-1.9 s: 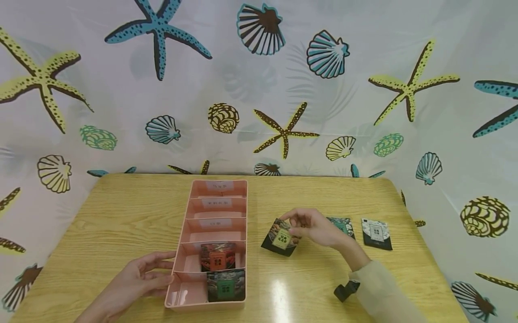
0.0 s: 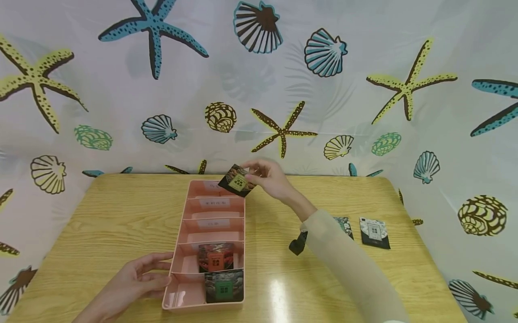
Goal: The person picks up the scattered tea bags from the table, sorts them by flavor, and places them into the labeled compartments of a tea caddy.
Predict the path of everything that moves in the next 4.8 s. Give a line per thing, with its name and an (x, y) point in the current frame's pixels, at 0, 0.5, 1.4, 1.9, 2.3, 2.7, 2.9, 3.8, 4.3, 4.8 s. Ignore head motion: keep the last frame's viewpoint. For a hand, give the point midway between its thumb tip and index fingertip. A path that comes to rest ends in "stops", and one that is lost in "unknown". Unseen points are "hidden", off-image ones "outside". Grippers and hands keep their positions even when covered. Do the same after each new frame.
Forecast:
yellow and black tea bag: (238, 181) (228, 180) (229, 190) stops
right hand: (232, 170) (222, 169) (221, 174) (231, 175) (242, 177) (257, 186) (265, 188) (296, 200) (307, 201) (314, 203)

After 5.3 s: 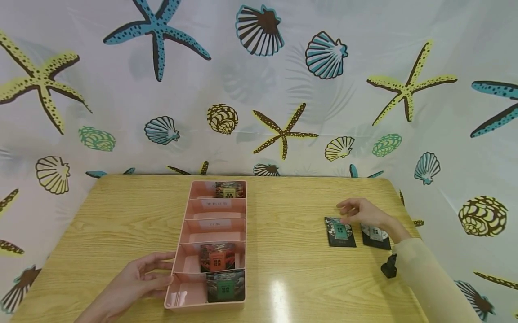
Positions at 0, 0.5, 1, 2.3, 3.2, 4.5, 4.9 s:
teal and black floral tea bag: (340, 231) (340, 233) (339, 233) (341, 233) (344, 230) (317, 217) (301, 212)
right hand: (317, 208) (315, 213) (314, 216) (316, 217) (318, 210) (295, 197) (283, 193)

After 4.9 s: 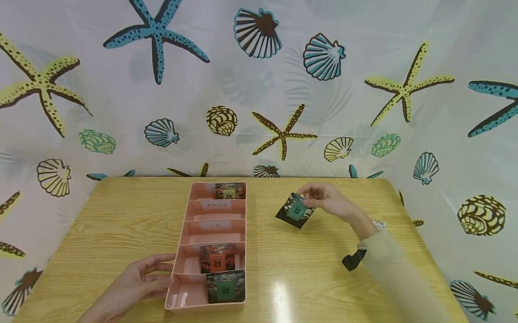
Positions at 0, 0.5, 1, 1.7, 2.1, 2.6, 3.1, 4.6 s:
teal and black floral tea bag: (295, 210) (280, 207) (262, 203) (241, 196) (231, 199) (228, 207) (227, 210) (229, 211)
right hand: (282, 194) (270, 191) (255, 187) (234, 181) (225, 184) (218, 191) (215, 195) (270, 183)

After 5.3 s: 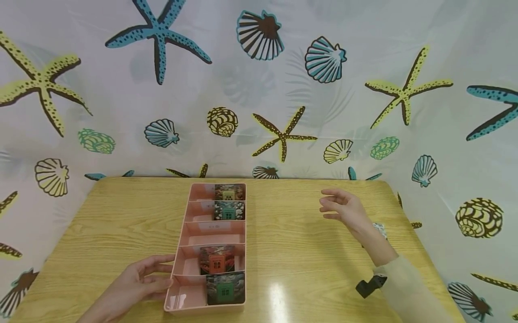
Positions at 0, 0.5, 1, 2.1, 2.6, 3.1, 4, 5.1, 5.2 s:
white and black tea bag: (380, 231) (380, 231) (380, 231) (380, 231) (374, 236) (374, 237) (373, 239) (370, 234) (368, 234)
right hand: (302, 192) (322, 198) (341, 201) (359, 215) (357, 217) (352, 221) (347, 222) stops

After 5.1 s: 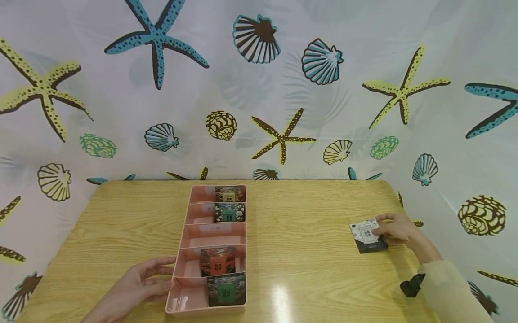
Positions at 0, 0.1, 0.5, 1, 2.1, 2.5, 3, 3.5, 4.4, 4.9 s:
white and black tea bag: (368, 235) (367, 235) (360, 232) (345, 226) (304, 223) (292, 223) (269, 221) (248, 219) (224, 225) (223, 232)
right hand: (348, 220) (347, 219) (342, 214) (327, 211) (297, 212) (286, 213) (267, 212) (249, 209) (227, 212) (223, 216)

